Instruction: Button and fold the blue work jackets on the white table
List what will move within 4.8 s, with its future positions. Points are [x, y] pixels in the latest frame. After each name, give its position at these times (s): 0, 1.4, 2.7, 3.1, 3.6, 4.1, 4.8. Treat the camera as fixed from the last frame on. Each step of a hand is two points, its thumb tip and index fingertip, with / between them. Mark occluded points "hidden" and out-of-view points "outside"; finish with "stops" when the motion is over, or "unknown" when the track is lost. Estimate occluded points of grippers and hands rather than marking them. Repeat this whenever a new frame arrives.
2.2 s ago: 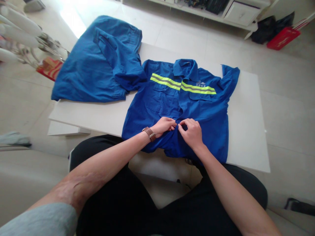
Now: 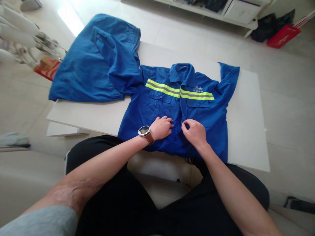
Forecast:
left hand: [171, 130]/[173, 129] [174, 126]/[176, 126] [176, 123]/[173, 121] [177, 123]/[174, 120] [177, 123]/[175, 119] [178, 127]/[177, 121] [178, 131]/[180, 122]

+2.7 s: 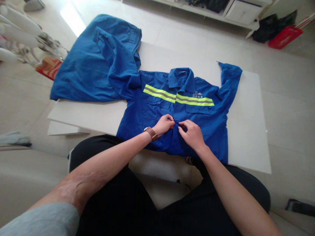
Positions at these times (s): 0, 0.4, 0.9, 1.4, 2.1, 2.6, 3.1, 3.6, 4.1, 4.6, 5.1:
blue work jacket with yellow reflective stripe: [177, 117] [177, 116] [177, 116] [178, 116] [178, 118] [178, 118] [178, 118] [178, 118] [177, 119] [175, 123] [177, 124]
left hand: [176, 123]/[173, 121] [177, 123]/[174, 120] [177, 123]/[175, 119] [178, 127]/[177, 121] [178, 131]/[180, 122] [177, 132]/[180, 123] [178, 132]/[181, 124] [177, 130]/[178, 121] [172, 124]/[172, 125] [173, 124]/[173, 124] [176, 126]/[182, 125]

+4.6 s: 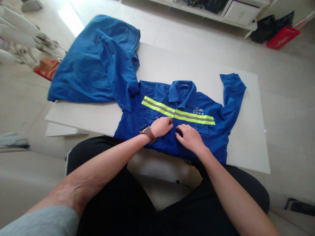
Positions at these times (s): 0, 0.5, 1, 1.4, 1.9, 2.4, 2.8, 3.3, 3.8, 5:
left hand: [172, 125]/[172, 125] [175, 127]/[181, 126] [177, 125]/[179, 123] [179, 123]/[180, 124] [179, 124]/[181, 124] [181, 122]/[182, 123] [181, 121]/[180, 122] [179, 122]/[177, 120] [179, 122]/[176, 118] [181, 120]/[177, 118]
right hand: [177, 133]/[176, 130] [183, 129]/[180, 122] [190, 127]/[185, 124] [190, 127]/[185, 125] [185, 126]/[180, 125] [185, 125]/[183, 118] [184, 126]/[181, 118] [184, 127]/[181, 120] stops

